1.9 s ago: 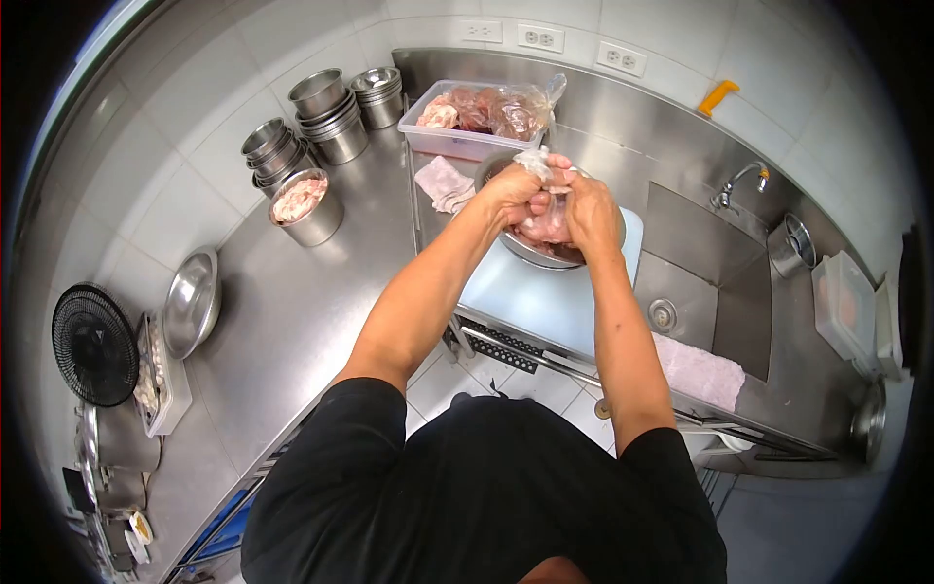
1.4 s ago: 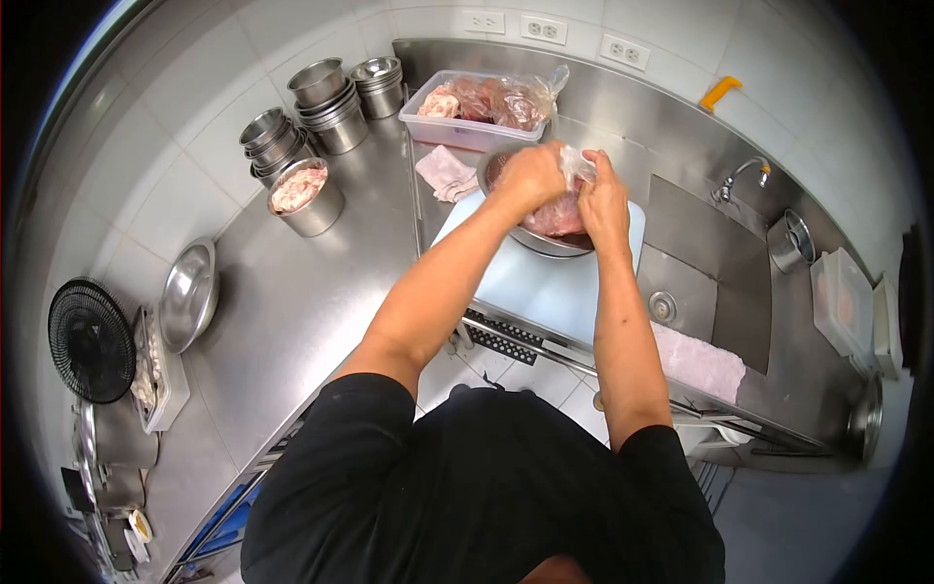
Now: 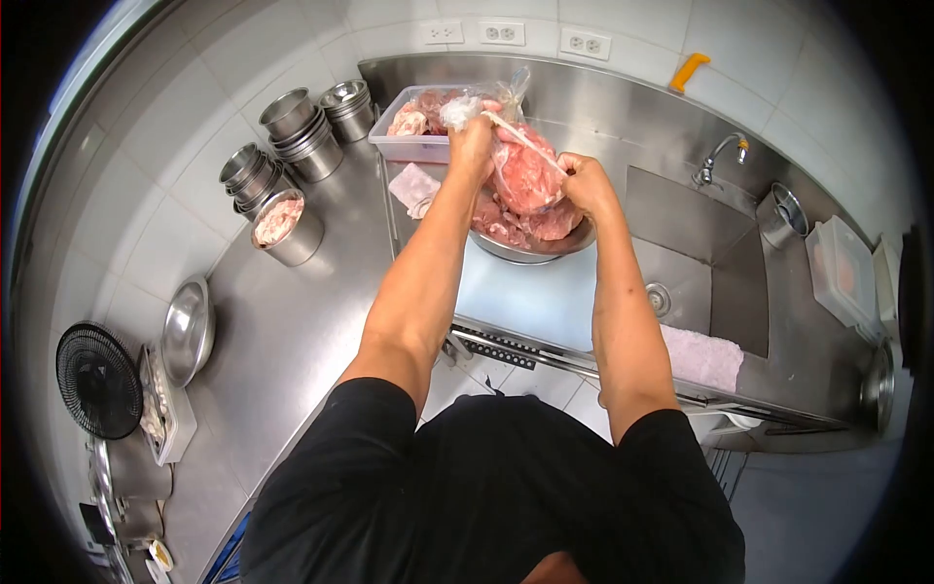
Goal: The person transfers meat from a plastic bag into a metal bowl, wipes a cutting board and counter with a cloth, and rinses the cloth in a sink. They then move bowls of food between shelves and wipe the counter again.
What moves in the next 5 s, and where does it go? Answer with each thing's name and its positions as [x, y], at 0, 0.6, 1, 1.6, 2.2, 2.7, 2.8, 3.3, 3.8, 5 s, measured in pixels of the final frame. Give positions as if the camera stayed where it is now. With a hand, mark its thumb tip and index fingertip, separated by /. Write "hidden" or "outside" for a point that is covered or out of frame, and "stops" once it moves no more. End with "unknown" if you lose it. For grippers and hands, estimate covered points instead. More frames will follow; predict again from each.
thin clear plastic meat bag: [521, 165] [510, 181] [526, 184] [512, 193] [506, 158] [517, 122] [521, 121] [508, 113] [355, 415] hidden
wide perforated metal bowl: [530, 216] [530, 216] [530, 216] [530, 216] [530, 216] [530, 216] [530, 216] [530, 216] [506, 215] [523, 202]
heap of pink sliced raw meat: [525, 175] [518, 190] [530, 211] stops
left hand: [489, 118]/[494, 103] [497, 157]/[508, 140] [512, 197]/[508, 209] [499, 179]/[495, 175] [523, 152]/[502, 147] [526, 85]/[529, 89] [529, 91]/[534, 93] [524, 115]/[529, 110] [341, 408]/[349, 401] [533, 212]/[474, 170]
right hand: [558, 182]/[555, 179] [556, 171]/[542, 165] [552, 157]/[547, 153] [558, 222]/[553, 221] [532, 106]/[527, 108] [559, 128]/[546, 124] [571, 127]/[551, 120] [527, 134]/[526, 130] [551, 203]/[545, 185] [551, 208]/[561, 166]

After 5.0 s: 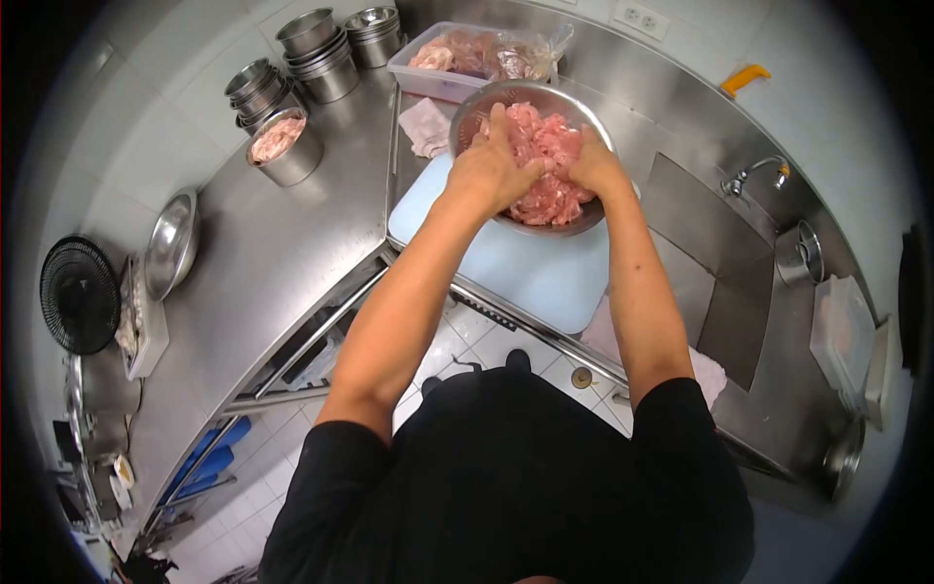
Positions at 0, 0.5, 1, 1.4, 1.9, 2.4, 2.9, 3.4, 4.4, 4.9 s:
wide perforated metal bowl: [534, 158] [534, 158] [534, 158] [534, 158] [534, 158] [534, 158] [534, 158] [534, 158] [498, 164] [361, 130]
heap of pink sliced raw meat: [540, 161] [527, 158] [531, 143] [554, 141] [555, 140] [520, 125] [521, 140] [346, 98] stops
left hand: [541, 170]/[487, 111] [520, 156]/[502, 106] [534, 202]/[555, 160] [536, 176]/[550, 144] [560, 147]/[557, 144] [565, 190]/[571, 162] [556, 205]/[574, 188] [512, 175]/[529, 164] [421, 159]/[413, 141] [307, 140]/[315, 137]
right hand: [564, 169]/[586, 129] [557, 164]/[581, 125] [571, 152]/[597, 116] [592, 139]/[628, 114] [602, 138]/[628, 107] [581, 123]/[582, 78] [582, 143]/[578, 103] [622, 136]/[627, 115] [574, 172]/[572, 146] [393, 116]/[410, 97]

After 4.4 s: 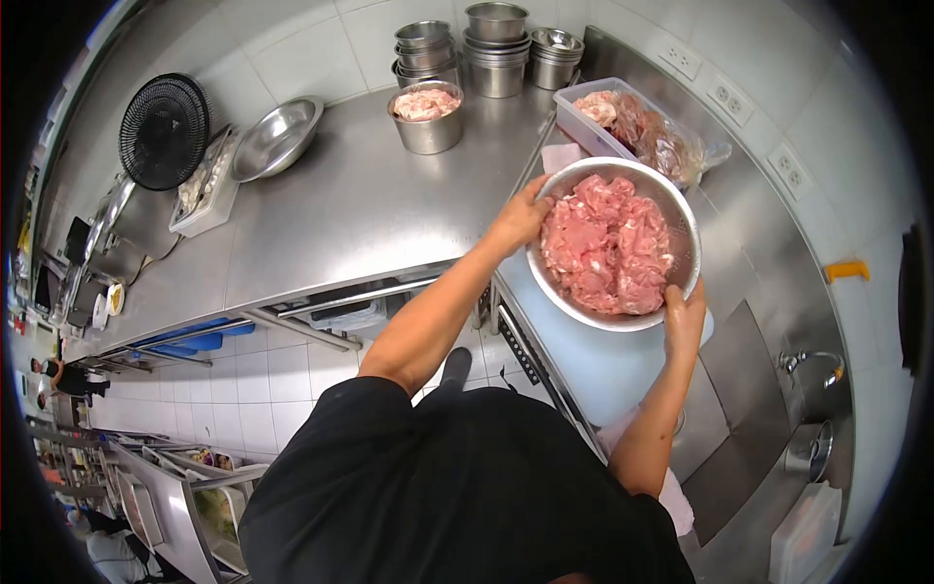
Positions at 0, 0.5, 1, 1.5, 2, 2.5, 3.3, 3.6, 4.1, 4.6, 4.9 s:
wide perforated metal bowl: [613, 244] [505, 141] [497, 114] [508, 113] [517, 113] [517, 106] [513, 94] stops
knotted clear bag of brownish meat: [670, 153] [670, 153] [670, 153] [670, 153] [670, 153] [670, 153] [670, 153] [664, 164] [658, 135] [652, 118] [649, 142]
left hand: [552, 202]/[551, 181] [453, 122]/[461, 124] [457, 87]/[458, 83] [459, 88]/[457, 82] [462, 101]/[458, 88] [459, 92]/[448, 77] [708, 170]/[719, 132] [685, 157]/[686, 152] [667, 95]/[677, 93] [660, 79]/[668, 82] [631, 110]/[643, 116]
right hand: [674, 288]/[683, 263] [545, 148]/[566, 138] [509, 124]/[533, 117] [526, 108]/[549, 116] [499, 112]/[505, 83] [583, 171]/[608, 152] [627, 295]/[664, 293] stops

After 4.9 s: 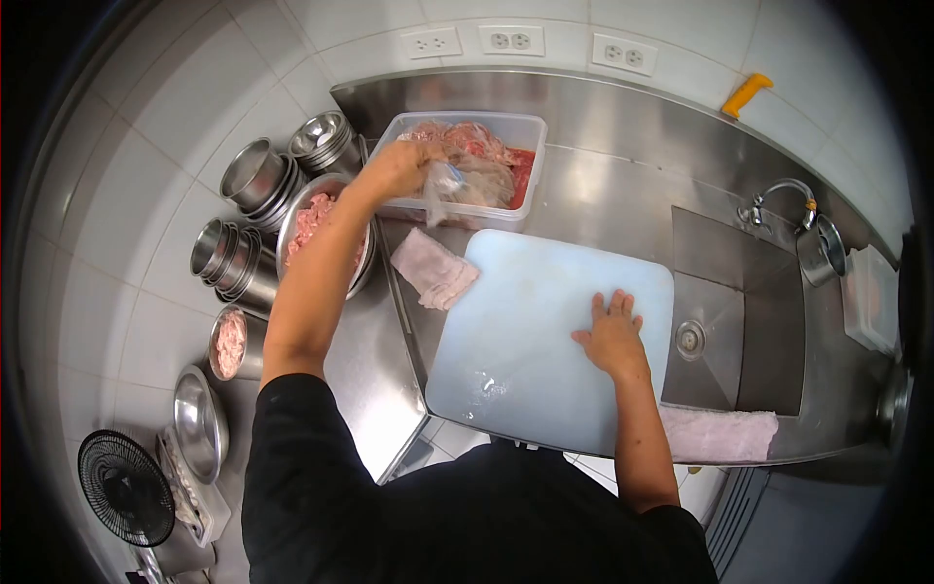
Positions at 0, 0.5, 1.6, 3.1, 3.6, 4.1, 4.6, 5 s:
translucent rectangular tub of meat: [458, 171] [458, 171] [471, 171] [629, 200] [667, 194] [752, 225] [816, 283] [827, 323]
knotted clear bag of brownish meat: [473, 184] [486, 181] [486, 181] [636, 167] [627, 184] hidden hidden hidden
left hand: [429, 167]/[445, 160] [477, 147]/[459, 130] [437, 158]/[423, 134] [571, 176]/[574, 182] [599, 164]/[596, 147] [721, 193]/[706, 144] [777, 281]/[798, 231] [775, 329]/[817, 294]
right hand: [577, 335]/[603, 297] [577, 335]/[604, 297] [533, 219]/[539, 205] [667, 96]/[659, 81] [661, 183]/[685, 164] unknown

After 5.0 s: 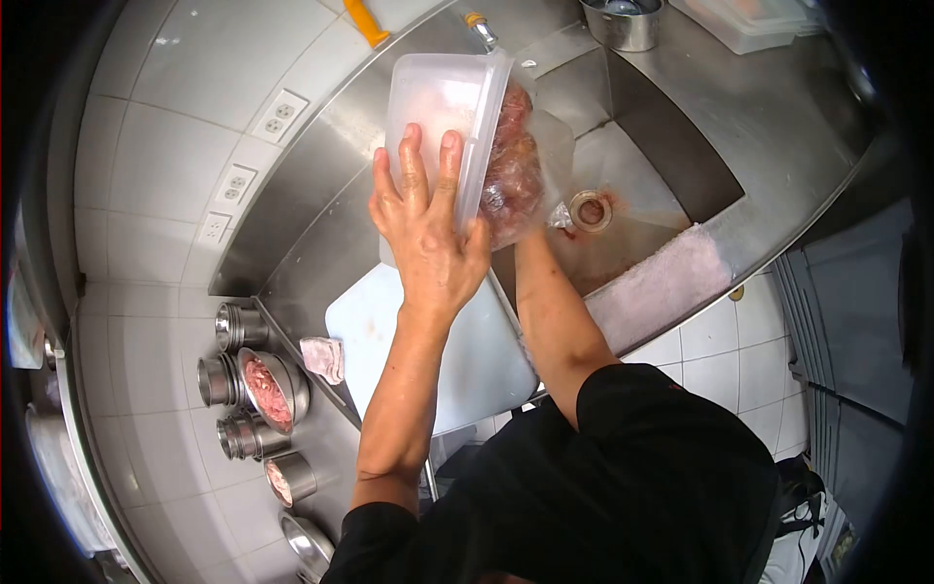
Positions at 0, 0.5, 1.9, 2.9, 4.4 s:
translucent rectangular tub of meat: [470, 158] [444, 146] [318, 252] [295, 272] [295, 272]
curved chrome faucet with yellow tip: [485, 35] [485, 35] hidden [490, 41] [463, 52]
left hand: [465, 219]/[455, 136] [396, 234]/[353, 171] [246, 309]/[236, 303] [545, 190]/[544, 185] [555, 199]/[540, 181]

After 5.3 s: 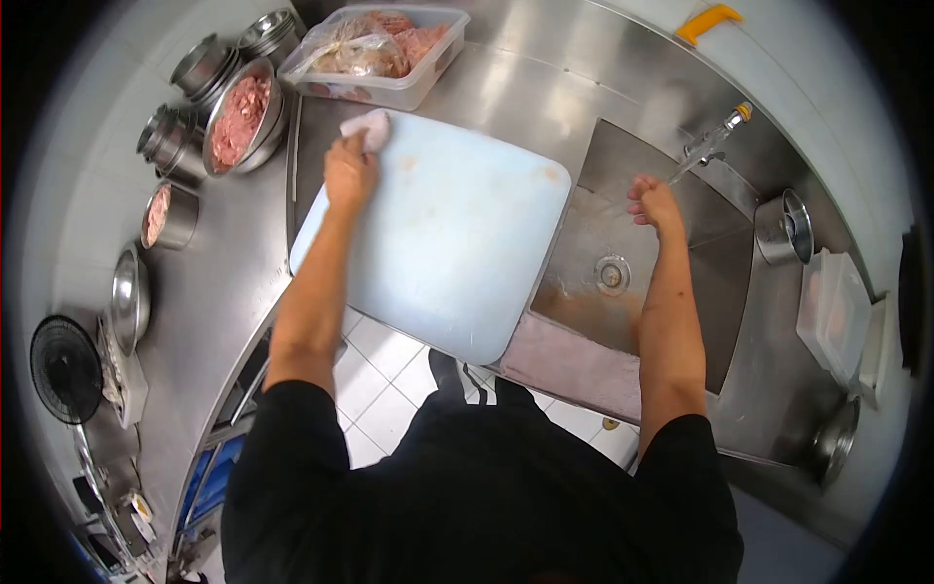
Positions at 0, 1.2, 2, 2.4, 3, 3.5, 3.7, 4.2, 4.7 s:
small pale pink cloth: [366, 130] [352, 240] [501, 83] [485, 69] [518, 124] [606, 225] [623, 207] [633, 214] [653, 226]
left hand: [367, 153]/[360, 133] [350, 273]/[352, 241] [373, 199]/[356, 185] [377, 217]/[352, 193] [377, 217]/[353, 190] [592, 215]/[601, 192] [638, 220]/[632, 192] [649, 206]/[623, 184] [664, 182]/[648, 190]
right hand: [635, 179]/[633, 178] [597, 217]/[593, 204] [502, 86]/[511, 62] [473, 83]/[475, 57] [540, 143]/[519, 131] [618, 209]/[627, 203] [624, 197]/[628, 189] [717, 176]/[720, 153] [663, 228]/[656, 203]

